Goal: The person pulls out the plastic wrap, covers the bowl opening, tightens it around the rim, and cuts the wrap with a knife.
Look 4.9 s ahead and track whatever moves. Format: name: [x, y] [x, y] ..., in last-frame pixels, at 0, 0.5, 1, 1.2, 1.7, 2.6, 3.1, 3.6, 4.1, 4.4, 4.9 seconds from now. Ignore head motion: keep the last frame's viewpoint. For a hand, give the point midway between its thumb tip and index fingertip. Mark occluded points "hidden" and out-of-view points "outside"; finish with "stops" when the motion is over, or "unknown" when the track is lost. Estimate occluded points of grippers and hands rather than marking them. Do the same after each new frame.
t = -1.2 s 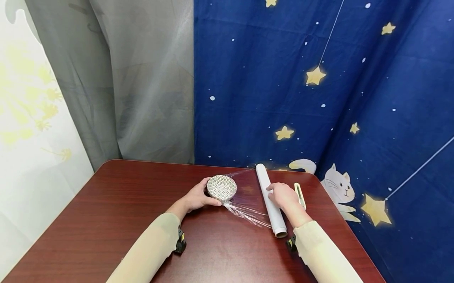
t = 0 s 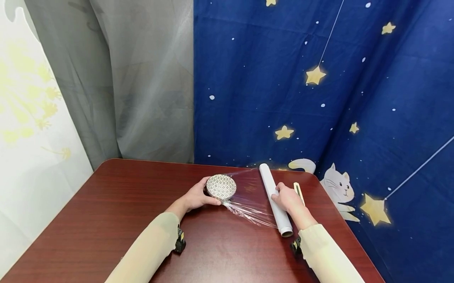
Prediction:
pale yellow utility knife: [299, 193] [299, 193] [299, 193] [299, 193] [299, 193] [299, 193] [298, 193] [297, 193] [301, 185] [299, 181] [302, 173]
right hand: [272, 194] [272, 195] [274, 195] [274, 195] [274, 195] [275, 198] [287, 191] [298, 203] [299, 192] [298, 187] [297, 181]

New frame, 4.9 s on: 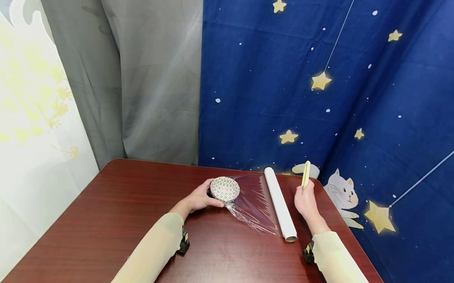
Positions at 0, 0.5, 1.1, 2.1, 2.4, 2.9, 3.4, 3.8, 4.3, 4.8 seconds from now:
pale yellow utility knife: [306, 178] [302, 174] [302, 174] [299, 176] [299, 177] [301, 178] [297, 180] [289, 181] [279, 179] [277, 178]
left hand: [217, 192] [217, 192] [217, 193] [217, 192] [217, 191] [216, 191] [214, 184] [234, 168] [252, 171] unknown
right hand: [300, 185] [297, 181] [295, 180] [295, 182] [294, 183] [294, 184] [292, 185] [285, 187] [277, 186] [275, 187]

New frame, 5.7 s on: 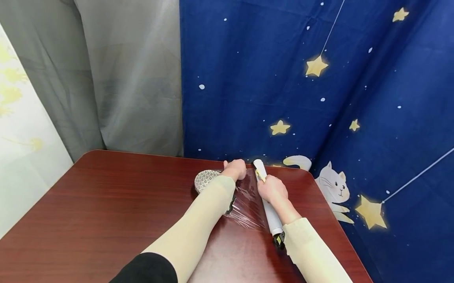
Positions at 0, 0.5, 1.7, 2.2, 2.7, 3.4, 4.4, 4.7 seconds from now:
pale yellow utility knife: [259, 176] [258, 177] [251, 181] [255, 180] [251, 179] [250, 178] [247, 175] [248, 171]
right hand: [260, 185] [259, 186] [250, 191] [256, 189] [252, 189] [250, 189] [248, 183] [249, 180]

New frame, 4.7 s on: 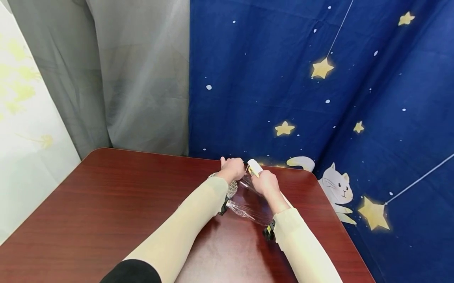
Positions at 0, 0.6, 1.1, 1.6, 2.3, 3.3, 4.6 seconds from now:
pale yellow utility knife: [252, 171] [255, 170] [254, 171] [256, 183] [261, 186] [274, 201] [296, 229]
right hand: [252, 180] [254, 180] [254, 181] [257, 192] [261, 195] [278, 212] [299, 242]

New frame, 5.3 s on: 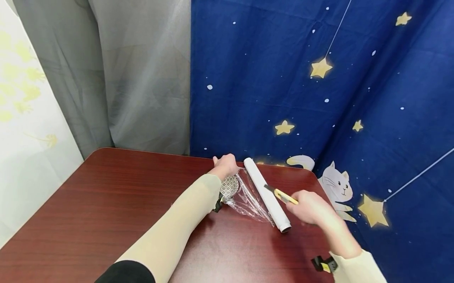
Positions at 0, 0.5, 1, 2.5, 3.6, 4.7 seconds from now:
pale yellow utility knife: [287, 197] [254, 181] [250, 172] [271, 191] [290, 210] [309, 220]
right hand: [286, 210] [256, 187] [251, 175] [270, 193] [291, 211] [310, 220]

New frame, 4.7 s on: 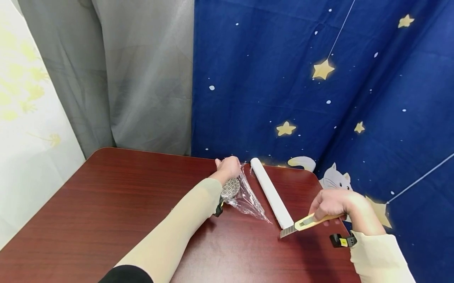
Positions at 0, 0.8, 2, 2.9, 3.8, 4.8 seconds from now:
pale yellow utility knife: [311, 221] [299, 206] [290, 185] [295, 176] [291, 181] [294, 187]
left hand: [234, 169] [233, 161] [216, 189] [211, 189] stops
right hand: [312, 221] [300, 211] [286, 186] [290, 178] [286, 183] [293, 189]

